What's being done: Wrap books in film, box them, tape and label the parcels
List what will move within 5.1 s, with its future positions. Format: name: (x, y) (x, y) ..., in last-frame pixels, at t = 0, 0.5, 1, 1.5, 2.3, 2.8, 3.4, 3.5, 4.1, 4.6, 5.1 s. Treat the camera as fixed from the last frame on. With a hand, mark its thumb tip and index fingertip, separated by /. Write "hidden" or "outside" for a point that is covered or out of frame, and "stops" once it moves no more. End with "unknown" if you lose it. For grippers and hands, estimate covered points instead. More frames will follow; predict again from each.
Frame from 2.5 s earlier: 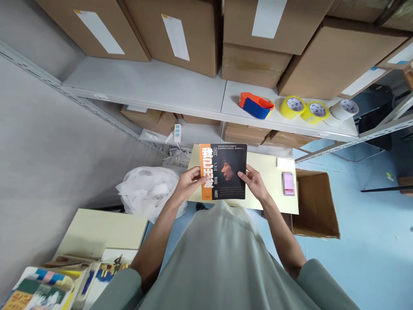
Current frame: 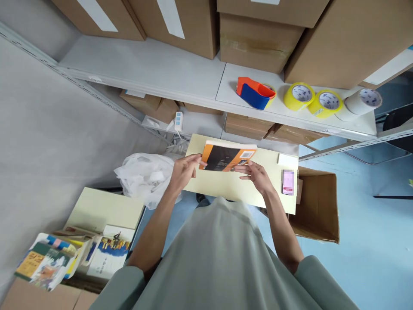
black and orange book: (228, 157) (229, 165) (210, 168) (203, 153) stops
translucent white wrapping film sheet: hidden hidden hidden hidden hidden (132, 176) (74, 179) (108, 165) (195, 156) (241, 164) (240, 170)
left hand: (201, 156)/(203, 163) (217, 165)/(214, 156) (198, 168)/(199, 162) (168, 172)/(172, 164) (127, 177)/(132, 174) (132, 184)/(134, 169) (144, 175)/(144, 164) (140, 175)/(142, 163) (150, 158)/(152, 157) (198, 151)/(197, 156) (208, 158)/(204, 162)
right hand: (249, 159)/(240, 166) (244, 172)/(244, 168) (216, 169)/(218, 164) (198, 171)/(204, 168) (142, 177)/(146, 163) (136, 176)/(131, 178) (61, 177)/(86, 169) (87, 156)/(118, 150) (240, 147)/(248, 141) (283, 173)/(283, 177) (276, 179)/(276, 179)

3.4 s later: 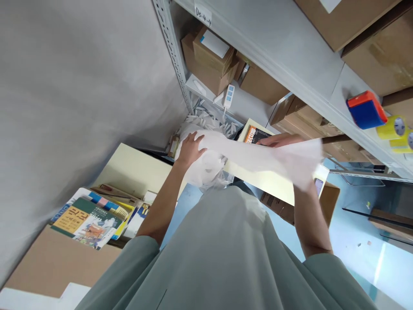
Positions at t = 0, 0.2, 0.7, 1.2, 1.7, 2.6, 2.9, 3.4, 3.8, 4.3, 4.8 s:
translucent white wrapping film sheet: (268, 158) (301, 153) (294, 151) (297, 164) (281, 167) (276, 166) (276, 167) (277, 168) stops
left hand: (204, 149)/(204, 136) (202, 147)/(206, 135) (245, 138)/(237, 136) (267, 141)/(261, 145) (261, 148)/(254, 150) (275, 168)/(270, 156) (276, 168)/(272, 156) (274, 167)/(272, 154) (266, 162)/(259, 149) (249, 147)/(239, 138) (249, 141)/(245, 142)
right hand: (280, 157)/(277, 150) (340, 149)/(327, 144) (355, 160)/(353, 155) (331, 183)/(326, 185) (307, 182)/(305, 183) (277, 172)/(282, 164) (278, 172)/(284, 165) (288, 177)/(296, 170) (266, 169)/(270, 159) (261, 170)/(266, 160) (250, 168)/(253, 158)

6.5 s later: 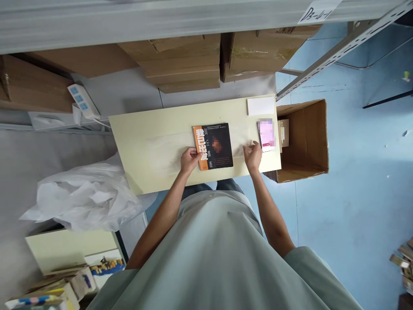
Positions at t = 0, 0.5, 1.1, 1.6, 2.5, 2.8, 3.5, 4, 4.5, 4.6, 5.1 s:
black and orange book: (213, 146) (212, 147) (213, 145) (213, 146) (193, 149) (180, 155) (180, 155) (179, 151) (175, 150) (167, 148) (137, 140)
translucent white wrapping film sheet: (185, 145) (181, 149) (183, 153) (181, 153) (161, 159) (158, 162) (176, 158) (176, 153) (173, 152) (166, 149) (136, 142)
left hand: (203, 152)/(198, 151) (202, 153)/(198, 149) (218, 148)/(199, 142) (212, 156)/(214, 153) (196, 163)/(200, 162) (181, 169)/(189, 170) (171, 168)/(171, 178) (162, 156)/(161, 156) (159, 158)/(162, 158) (152, 156)/(155, 156) (130, 151)/(132, 148)
right hand: (245, 145)/(250, 143) (223, 148)/(224, 151) (224, 139)/(224, 139) (220, 129)/(225, 132) (199, 141)/(194, 135) (178, 144)/(176, 137) (168, 144)/(162, 140) (195, 155)/(200, 147) (189, 154)/(194, 149) (183, 151)/(188, 146) (154, 147)/(152, 139)

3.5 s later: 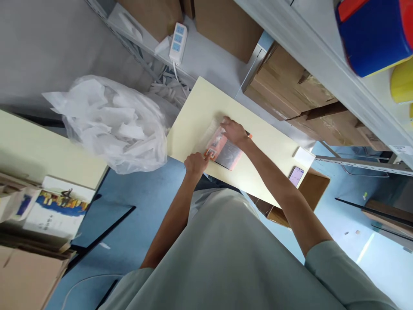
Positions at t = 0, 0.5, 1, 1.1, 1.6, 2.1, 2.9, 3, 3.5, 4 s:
black and orange book: (227, 148) (229, 145) (228, 141) (223, 135) (208, 112) stops
translucent white wrapping film sheet: (223, 148) (227, 145) (226, 142) (222, 136) (206, 113) stops
brown cardboard box with white labels: (29, 278) (29, 278) (29, 278) (29, 278) (29, 278) (29, 278) (29, 278) (29, 278) outside hidden
left hand: (211, 152)/(201, 159) (211, 138)/(209, 137) (210, 138)/(213, 140) (206, 132)/(209, 135) (194, 116)/(197, 114) (185, 147)/(189, 143) (62, 255)/(71, 233) (54, 269)/(47, 251) (56, 282)/(36, 272) outside
right hand: (224, 133)/(221, 126) (238, 157)/(243, 153) (232, 152)/(237, 151) (229, 146)/(234, 145) (213, 127)/(215, 120) (230, 145)/(226, 142) (153, 231)/(154, 222) (123, 255)/(129, 243) outside/(64, 309) outside

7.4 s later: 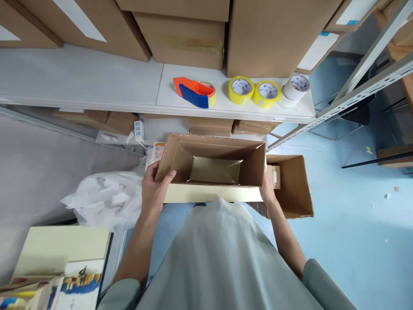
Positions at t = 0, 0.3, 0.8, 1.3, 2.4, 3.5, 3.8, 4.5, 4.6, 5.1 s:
brown cardboard box with white labels: (213, 162) (214, 166) (216, 164) (216, 169) (218, 164) (208, 165) (202, 170) stops
orange and blue tape dispenser: (195, 92) (195, 92) (195, 92) (195, 92) (195, 92) (195, 92) (195, 92) (185, 107) (175, 120) (156, 143)
left hand: (173, 170)/(163, 161) (179, 181)/(166, 156) (181, 183)/(184, 170) (190, 172)/(166, 143) (186, 161)/(185, 155) (168, 161)/(176, 157) (133, 133)/(152, 130) (106, 132)/(124, 125) (99, 136)/(113, 126) (99, 157)/(92, 146)
right hand: (261, 169)/(254, 157) (251, 169)/(255, 155) (244, 146)/(253, 132) (256, 157)/(251, 151) (243, 163)/(247, 152) (243, 161)/(245, 151) (206, 123)/(212, 104) (180, 116)/(193, 103) (169, 130)/(182, 114) (157, 155)/(151, 134)

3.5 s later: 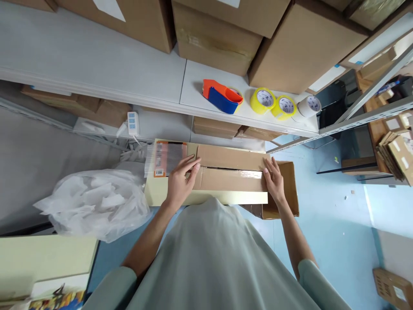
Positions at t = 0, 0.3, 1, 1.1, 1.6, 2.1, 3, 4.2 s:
brown cardboard box with white labels: (228, 169) (222, 174) (222, 174) (222, 174) (222, 174) (222, 174) (213, 171) (216, 171)
orange and blue tape dispenser: (223, 96) (223, 96) (213, 110) (206, 123) (197, 147) (182, 155) (213, 165) (200, 166)
left hand: (199, 164)/(202, 160) (181, 136)/(192, 133) (151, 131)/(164, 125) (145, 136)/(155, 125) (152, 160)/(146, 148) (151, 167)/(156, 155) (180, 162)/(186, 167) (208, 184)/(198, 155)
right hand: (265, 168)/(264, 158) (251, 133)/(254, 115) (210, 120)/(222, 107) (204, 133)/(215, 118) (201, 159)/(199, 138) (200, 169)/(199, 149) (202, 171)/(237, 173) (187, 171)/(223, 173)

